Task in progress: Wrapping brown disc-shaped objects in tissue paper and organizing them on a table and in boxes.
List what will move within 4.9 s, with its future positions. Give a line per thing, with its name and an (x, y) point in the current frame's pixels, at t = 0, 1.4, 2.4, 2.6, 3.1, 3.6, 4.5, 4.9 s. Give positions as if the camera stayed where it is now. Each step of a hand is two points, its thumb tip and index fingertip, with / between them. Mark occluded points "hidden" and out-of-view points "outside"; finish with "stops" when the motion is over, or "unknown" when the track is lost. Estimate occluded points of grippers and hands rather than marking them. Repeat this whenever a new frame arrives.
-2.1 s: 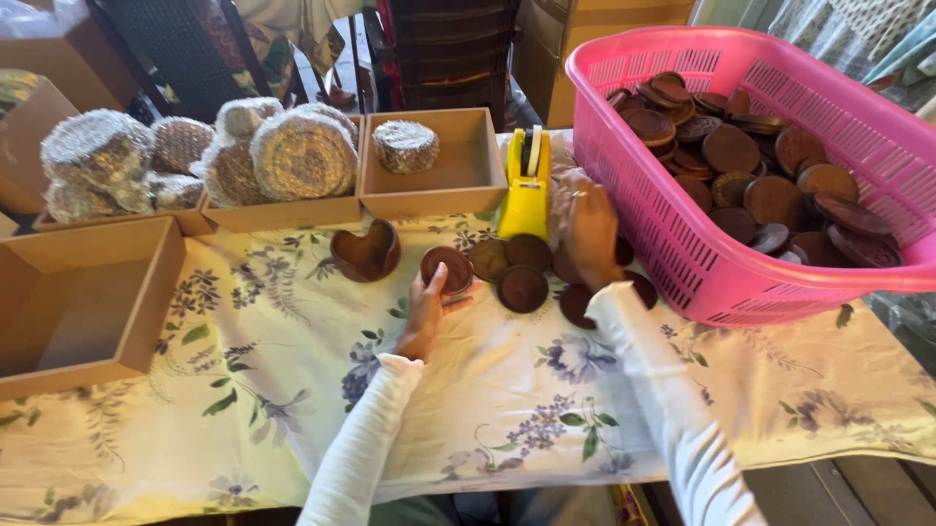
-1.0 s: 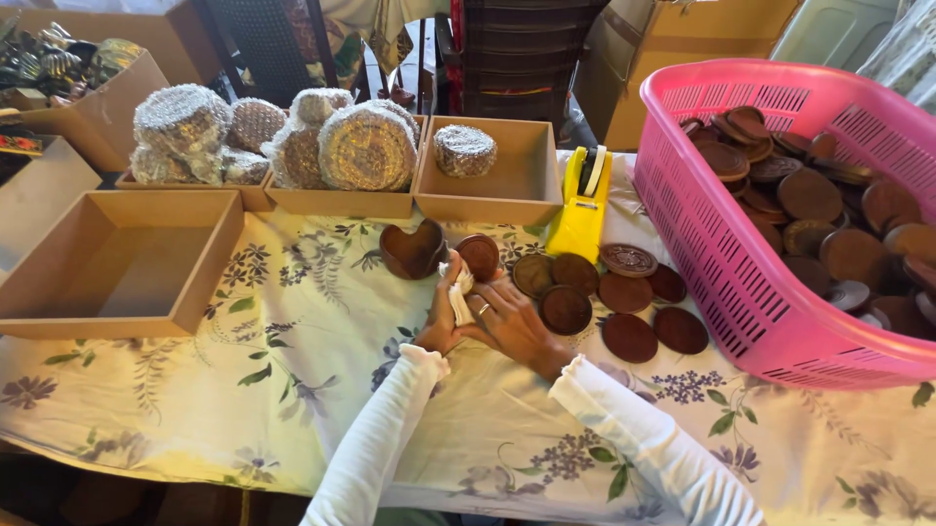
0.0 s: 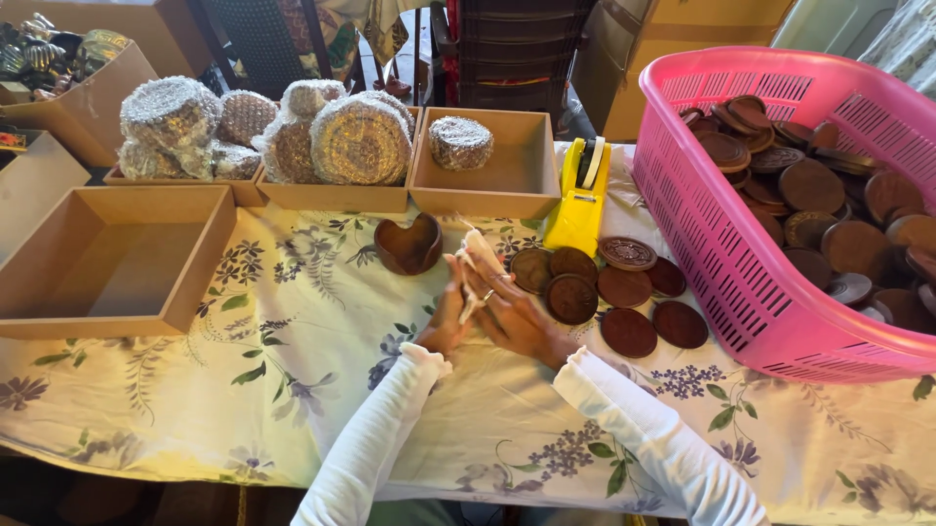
white crumpled cloth: (477, 263) (472, 259) (470, 263) (494, 249) (485, 256) (480, 265) (488, 260) (483, 267)
left hand: (453, 258)/(495, 254) (445, 256)/(495, 256) (422, 258)/(476, 244) (440, 257)/(488, 244) (442, 254)/(490, 244) (436, 255)/(485, 244) (454, 261)/(483, 255) (458, 262)/(478, 249)
right hand: (485, 305)/(471, 259) (460, 325)/(465, 264) (462, 328)/(457, 271) (477, 291)/(491, 237) (478, 293)/(490, 235) (469, 302)/(486, 243) (487, 305)/(468, 272) (488, 297)/(475, 276)

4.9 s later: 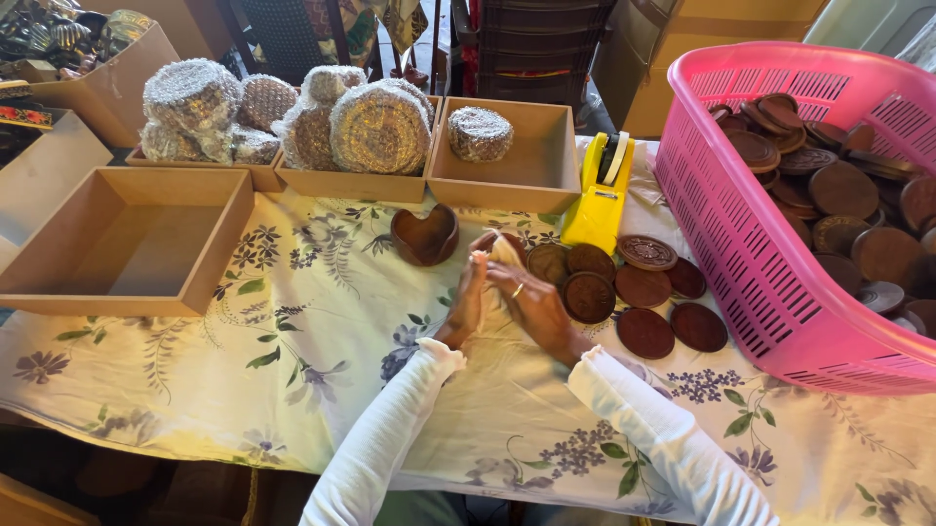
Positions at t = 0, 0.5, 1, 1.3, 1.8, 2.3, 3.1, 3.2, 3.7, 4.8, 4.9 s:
brown wooden disc: (497, 254) (496, 258) (479, 238) (500, 267) (509, 269) (519, 270) (496, 277) (496, 272) (500, 275) stops
white crumpled cloth: (497, 259) (507, 239) (491, 263) (505, 250) (501, 247) (531, 248) (494, 247) (504, 251) (509, 253) (505, 257) (517, 257)
left hand: (471, 253)/(492, 240) (463, 250)/(503, 244) (451, 240)/(477, 237) (493, 255)/(507, 259) (499, 259)/(511, 263) (516, 275)/(516, 261) (504, 286)/(499, 270) (507, 283)/(502, 261) (502, 287)/(504, 260) (507, 288)/(505, 278) (511, 285)/(508, 270)
right hand: (501, 288)/(488, 267) (488, 292)/(489, 246) (506, 284)/(489, 268) (517, 275)/(504, 238) (502, 294)/(499, 247) (540, 264)/(537, 236) (503, 284)/(485, 252) (509, 272)/(502, 241) (516, 278)/(507, 240) (507, 276)/(510, 242) (515, 268)/(520, 241)

